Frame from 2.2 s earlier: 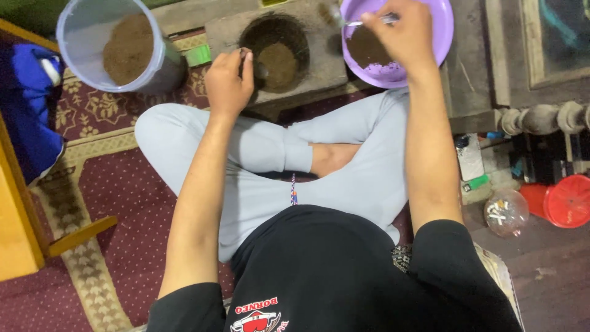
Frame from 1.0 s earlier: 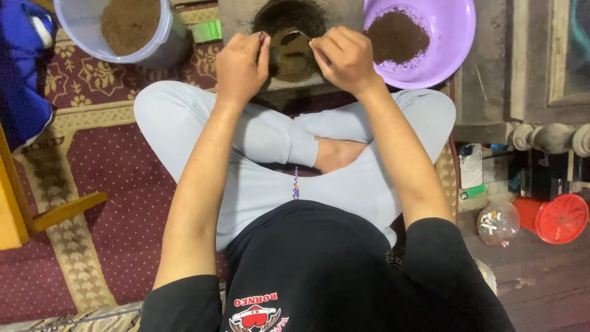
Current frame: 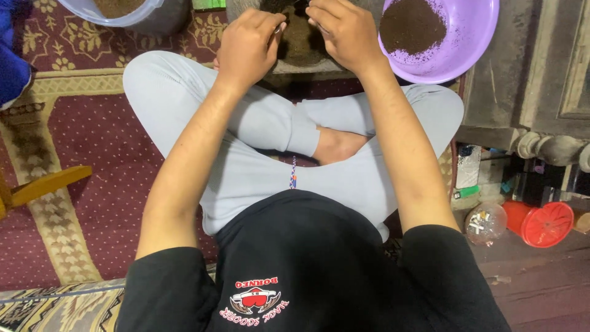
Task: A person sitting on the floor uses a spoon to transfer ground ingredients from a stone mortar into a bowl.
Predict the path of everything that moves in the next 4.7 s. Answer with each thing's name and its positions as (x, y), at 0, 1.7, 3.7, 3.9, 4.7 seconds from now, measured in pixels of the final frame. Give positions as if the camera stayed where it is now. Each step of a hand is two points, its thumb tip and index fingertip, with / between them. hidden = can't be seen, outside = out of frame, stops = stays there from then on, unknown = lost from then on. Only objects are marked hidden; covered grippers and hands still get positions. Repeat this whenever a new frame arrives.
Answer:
shiny metal spoon: (315, 22) hidden (327, 20) (330, 21) (318, 38)
left hand: (278, 26)/(281, 16) (283, 27)/(293, 16) (281, 28)/(288, 19) (280, 34)/(285, 29) (284, 23)/(292, 13)

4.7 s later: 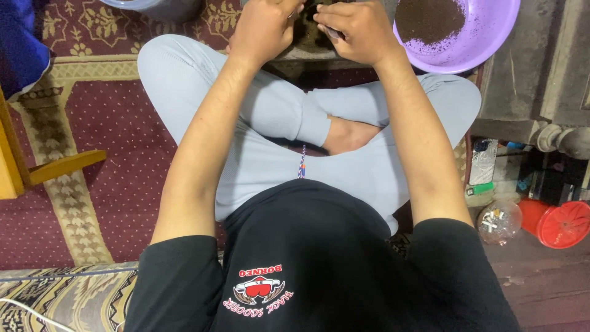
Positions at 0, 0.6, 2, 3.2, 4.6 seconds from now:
shiny metal spoon: (328, 28) (329, 26) (329, 17) (331, 14) (328, 35)
dark metal spoon: (293, 17) (290, 28) (290, 29) (291, 19) (289, 12)
left hand: (294, 12)/(302, 1) (289, 27)/(296, 23) (291, 27)/(295, 25) (291, 17)/(294, 13) (291, 1)/(289, 2)
right hand: (324, 26)/(318, 17) (328, 23)/(321, 18) (332, 20)/(325, 14) (332, 13)/(323, 4) (325, 39)/(314, 30)

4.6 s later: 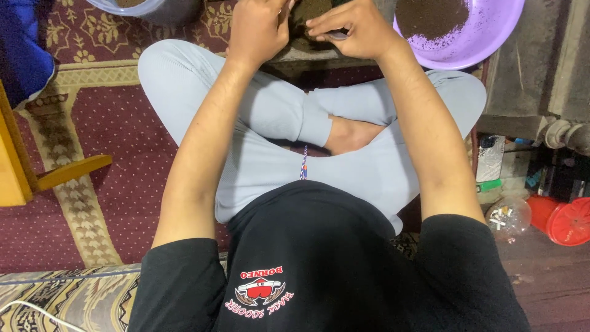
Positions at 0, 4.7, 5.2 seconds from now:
shiny metal spoon: (326, 35) hidden (331, 15)
left hand: (288, 1)/(287, 3) (292, 19)/(293, 18) (292, 17)/(293, 16)

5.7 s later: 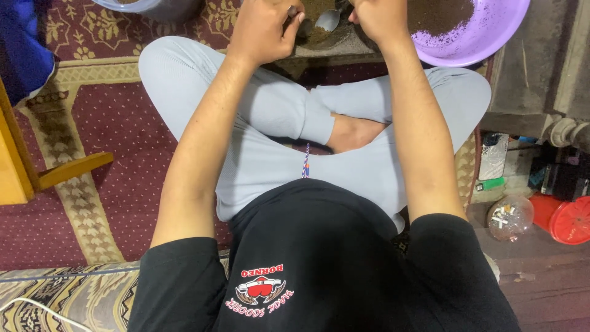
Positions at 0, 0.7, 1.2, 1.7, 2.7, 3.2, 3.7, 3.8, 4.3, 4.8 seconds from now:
shiny metal spoon: (337, 11) (332, 13) (331, 11) (330, 9) outside outside outside outside (327, 32) (344, 5)
dark metal spoon: (296, 17) (294, 15) (294, 20) (286, 4) (286, 17) (285, 18) (286, 17) (291, 9) (293, 9) (290, 28)
left hand: (297, 16)/(299, 13) (296, 12)/(298, 10) (298, 8)/outside outside (291, 11)/(292, 5) (290, 14)/(289, 9) (293, 8)/outside (289, 10)/outside (295, 4)/outside (293, 19)/(295, 13)

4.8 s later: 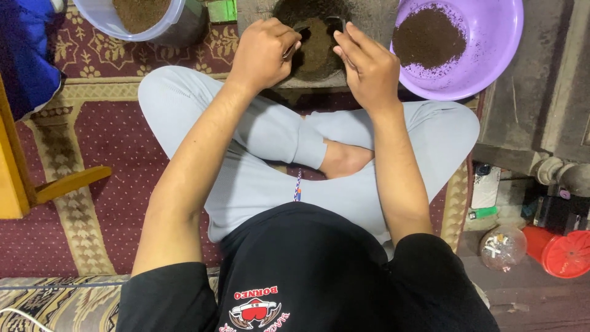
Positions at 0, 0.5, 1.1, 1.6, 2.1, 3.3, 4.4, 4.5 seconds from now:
shiny metal spoon: (343, 33) (326, 26) (336, 24) (325, 24) (333, 30) (332, 51) (342, 34) (333, 28)
left hand: (293, 44)/(296, 38) (296, 35)/(298, 26) (292, 41)/(297, 30) (292, 36)/(296, 25) (288, 42)/(288, 38) (289, 42)/(293, 37) (290, 49)/(296, 46) (289, 47)/(294, 45)
right hand: (339, 48)/(338, 34) (339, 47)/(327, 26) (341, 45)/(335, 25) (338, 48)/(325, 26) (345, 51)/(331, 30) (339, 58)/(336, 52) (349, 42)/(345, 32) (340, 42)/(335, 25)

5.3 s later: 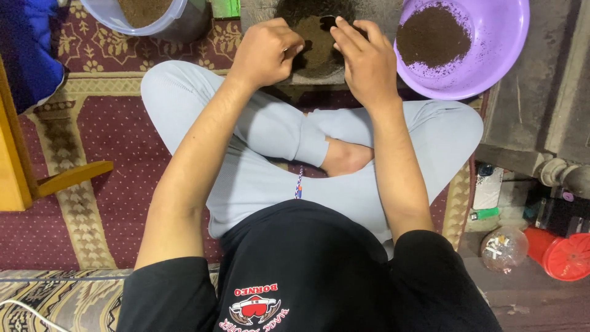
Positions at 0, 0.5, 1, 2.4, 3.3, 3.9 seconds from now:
shiny metal spoon: (336, 30) (336, 42) (331, 55) (341, 52) (338, 56) (335, 58)
dark metal spoon: (289, 53) (289, 39) (289, 45) (289, 55) (291, 52) (290, 47)
left hand: (290, 50)/(296, 47) (286, 36)/(287, 32) (292, 37)/(294, 34) (291, 54)/(293, 53) (292, 51)/(294, 47) (291, 44)/(293, 42)
right hand: (339, 45)/(334, 27) (338, 48)/(335, 39) (332, 60)/(332, 57) (349, 50)/(346, 50) (346, 52)/(345, 51) (341, 56)/(340, 52)

